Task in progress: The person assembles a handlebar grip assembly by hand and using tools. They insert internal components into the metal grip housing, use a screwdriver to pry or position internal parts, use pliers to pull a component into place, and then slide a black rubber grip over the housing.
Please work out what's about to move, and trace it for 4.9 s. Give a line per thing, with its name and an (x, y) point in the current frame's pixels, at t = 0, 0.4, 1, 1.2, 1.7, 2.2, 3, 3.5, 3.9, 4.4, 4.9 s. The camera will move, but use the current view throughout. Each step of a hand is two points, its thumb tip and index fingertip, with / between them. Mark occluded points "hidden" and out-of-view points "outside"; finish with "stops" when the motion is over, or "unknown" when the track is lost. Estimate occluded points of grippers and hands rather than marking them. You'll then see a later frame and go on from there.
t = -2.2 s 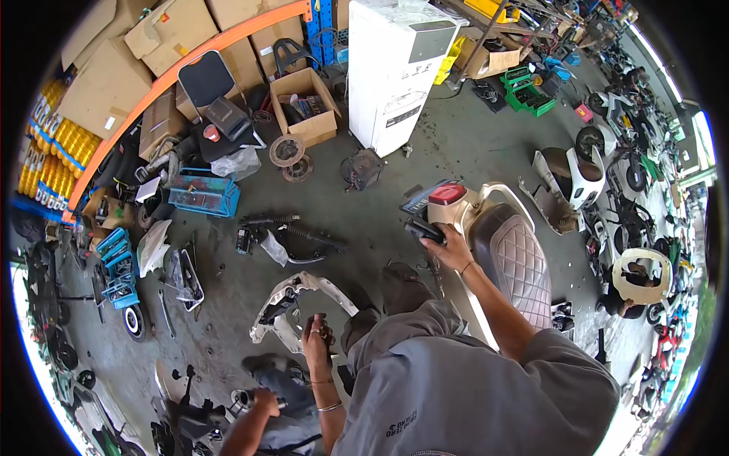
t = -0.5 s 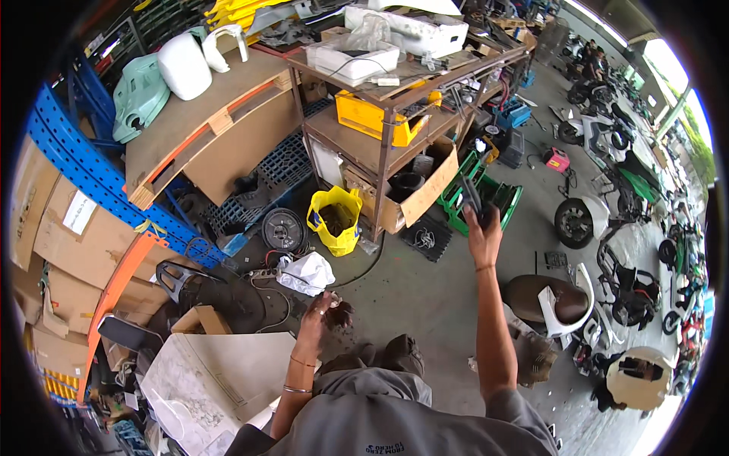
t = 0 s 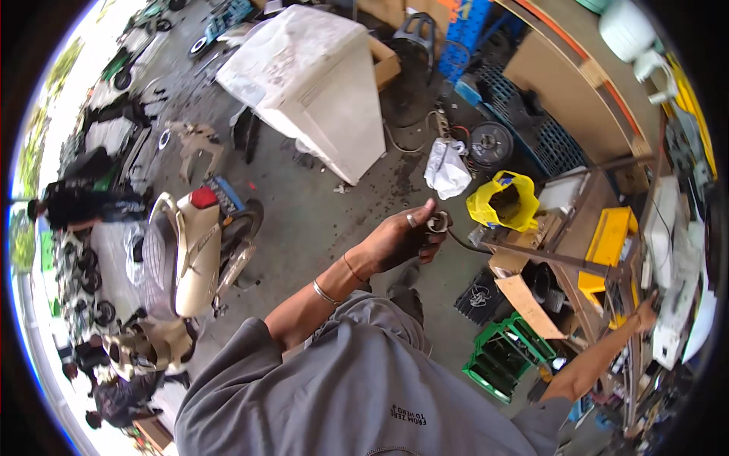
black throttle grip with round collar: hidden hidden hidden hidden hidden hidden (486, 122) (474, 125) (408, 172) (401, 186) (398, 187)
small white plastic ring insert: (437, 222) (495, 275) (451, 264) (419, 270) (435, 330) hidden hidden hidden hidden (498, 178) (484, 173)
left hand: (426, 194)/(445, 231) (494, 266)/(495, 281) (449, 260)/(448, 272) (416, 279)/(415, 274) (418, 345)/(417, 335) (318, 286)/(318, 284) (267, 380)/(267, 375) (286, 356)/(284, 350) (376, 191)/(379, 142) (391, 208)/(406, 169) (382, 217)/(391, 167)
right hand: (655, 288)/(649, 315) (566, 394)/(568, 400) (451, 266)/(449, 258) (428, 253)/(415, 267) (436, 316)/(432, 323) (414, 200)/(413, 204) (483, 107)/(488, 101) (484, 123)/(480, 123) (423, 160)/(406, 157) (489, 170)/(484, 158) (490, 169)/(477, 158)

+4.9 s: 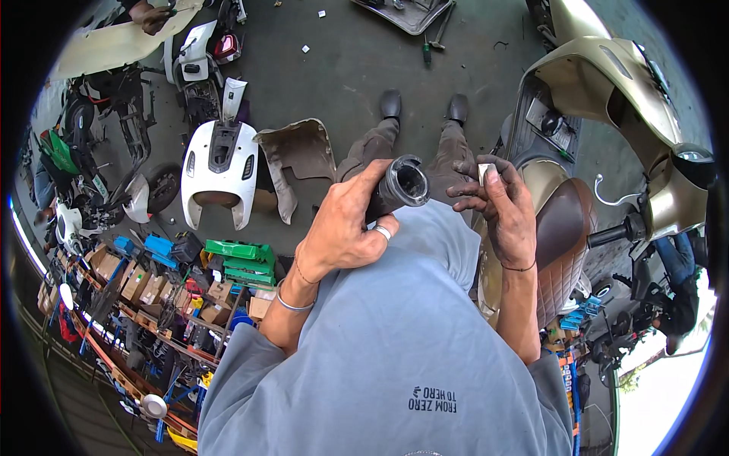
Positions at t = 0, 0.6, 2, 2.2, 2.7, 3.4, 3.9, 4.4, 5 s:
black throttle grip with round collar: (400, 187) (395, 207) (407, 244) (403, 243) (394, 230) (377, 220) (385, 231) stops
small white plastic ring insert: (485, 173) (486, 182) (511, 196) (512, 197) (468, 219) (433, 238) (436, 241) (433, 246) (431, 240)
left hand: (383, 217)/(392, 167) (384, 259)/(410, 211) (414, 272)/(420, 236) (411, 272)/(415, 238) (417, 260)/(410, 237) (421, 257)/(417, 220) (422, 259)/(420, 226) (426, 265)/(422, 235) (421, 261)/(416, 228)
right hand: (491, 169)/(478, 158) (498, 183)/(491, 162) (516, 210)/(516, 177) (517, 211)/(516, 177) (465, 234)/(473, 192) (426, 262)/(440, 199) (438, 260)/(440, 220) (428, 271)/(437, 225) (435, 266)/(436, 229)

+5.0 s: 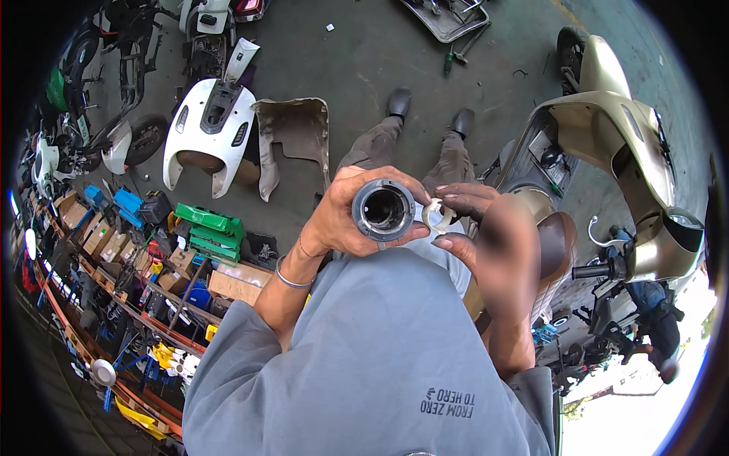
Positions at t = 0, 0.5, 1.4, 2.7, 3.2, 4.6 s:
black throttle grip with round collar: (383, 209) (389, 205) (401, 212) (411, 217) (414, 218) (424, 233)
small white plastic ring insert: (437, 214) (446, 211) (413, 213) (419, 216) (417, 211) (423, 234)
left hand: (417, 239)/(421, 201) (421, 232)/(424, 197) (399, 232)/(427, 198) (416, 239)/(438, 199) (423, 268)/(406, 179) (426, 265)/(433, 217)
right hand: (437, 243)/(447, 202) (446, 240)/(456, 204) (439, 243)/(427, 221) (425, 264)/(440, 211) (422, 252)/(448, 201) (449, 265)/(444, 244)

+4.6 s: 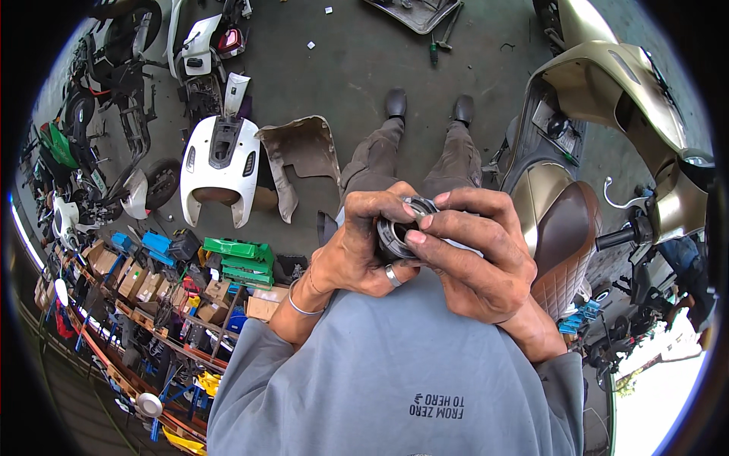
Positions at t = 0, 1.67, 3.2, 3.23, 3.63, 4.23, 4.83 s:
black throttle grip with round collar: (401, 230) (418, 234) (435, 165) (430, 165) (427, 166) (425, 167) (415, 196)
small white plastic ring insert: (400, 231) (418, 235) (436, 200) (433, 203) hidden hidden (415, 197)
left hand: (417, 262)/(402, 213) (429, 263)/(415, 214) (424, 220)/(419, 164) (425, 217)/(421, 164) (424, 209)/(428, 172) (419, 207)/(424, 179) (428, 248)/(417, 157)
right hand: (438, 259)/(414, 238) (432, 256)/(445, 210) (455, 203)/(458, 173) (452, 203)/(456, 172) (441, 208)/(440, 179) (435, 209)/(438, 185) (446, 201)/(428, 173)

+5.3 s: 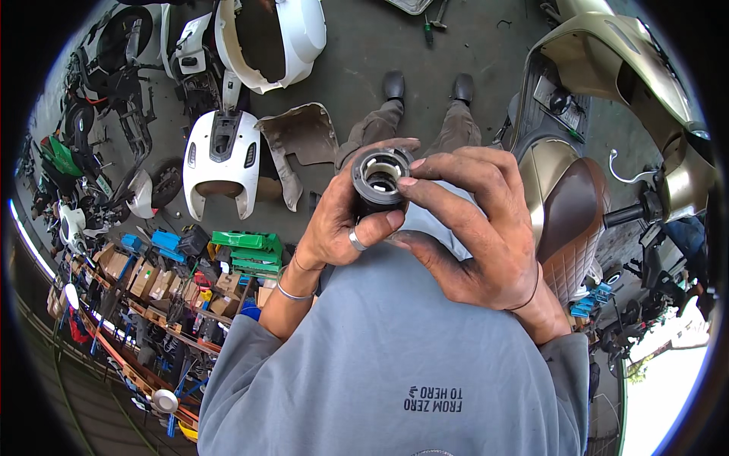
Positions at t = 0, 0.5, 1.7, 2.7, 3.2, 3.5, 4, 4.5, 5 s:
black throttle grip with round collar: (380, 180) (390, 190) (383, 135) (377, 9) outside (391, 5) (398, 12) stops
small white plastic ring insert: (383, 176) hidden hidden (378, 9) outside (391, 4) (398, 12) stops
left hand: (393, 220)/(399, 153) (410, 226)/(406, 162) (402, 157)/(390, 116) (393, 8)/outside outside (399, 3)/(392, 2) (410, 9)/(399, 10) stops
right hand: (414, 234)/(414, 186) (397, 229)/(391, 178) (387, 169)/(391, 129) outside outside outside outside outside outside

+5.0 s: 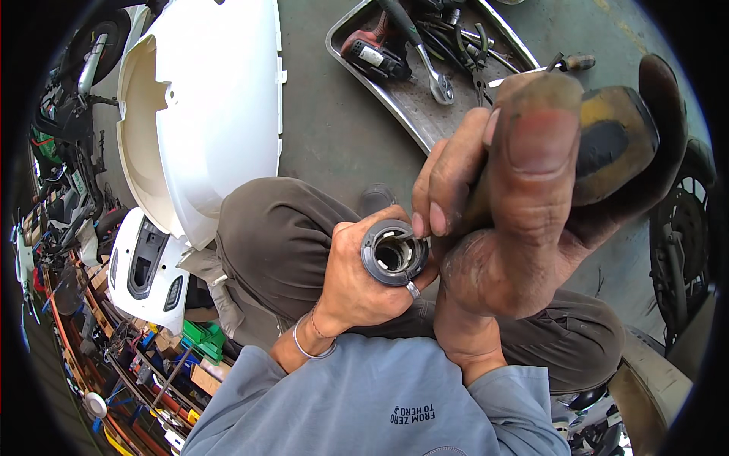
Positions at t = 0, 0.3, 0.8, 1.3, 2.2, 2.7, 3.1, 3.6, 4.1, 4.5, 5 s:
black throttle grip with round collar: (394, 252) (401, 249) (415, 247) (425, 245) (422, 247) (433, 250) (433, 250) (438, 243) (432, 246) (427, 264) (428, 260)
small white plastic ring insert: (393, 253) (402, 249) (416, 248) (426, 246) (421, 248) (434, 252) (434, 252) (441, 245) (432, 249) (426, 267) (428, 262)
yellow and black flathead screwdriver: (581, 157) (550, 222) (557, 219) (587, 202) (586, 266) (586, 265) (574, 257) (563, 255) (583, 245) (621, 220) (593, 144)
left hand: (433, 258)/(410, 250) (439, 256)/(413, 253) (449, 251)/(421, 248) (446, 257)/(426, 250) (458, 246)/(431, 217) (467, 247)/(442, 217) (469, 252)/(444, 222) (460, 249)/(437, 214) (466, 262)/(447, 235) (455, 296)/(448, 262) (448, 302)/(455, 258)
right hand: (615, 114)/(525, 78) (616, 211)/(552, 158) (602, 222)/(548, 166) (587, 196)/(549, 132) (625, 259)/(646, 200) (612, 246)/(644, 188) (572, 221)/(623, 153) (558, 234)/(571, 181) (615, 231)/(590, 194) (628, 246)/(572, 210) (558, 142)/(491, 73)

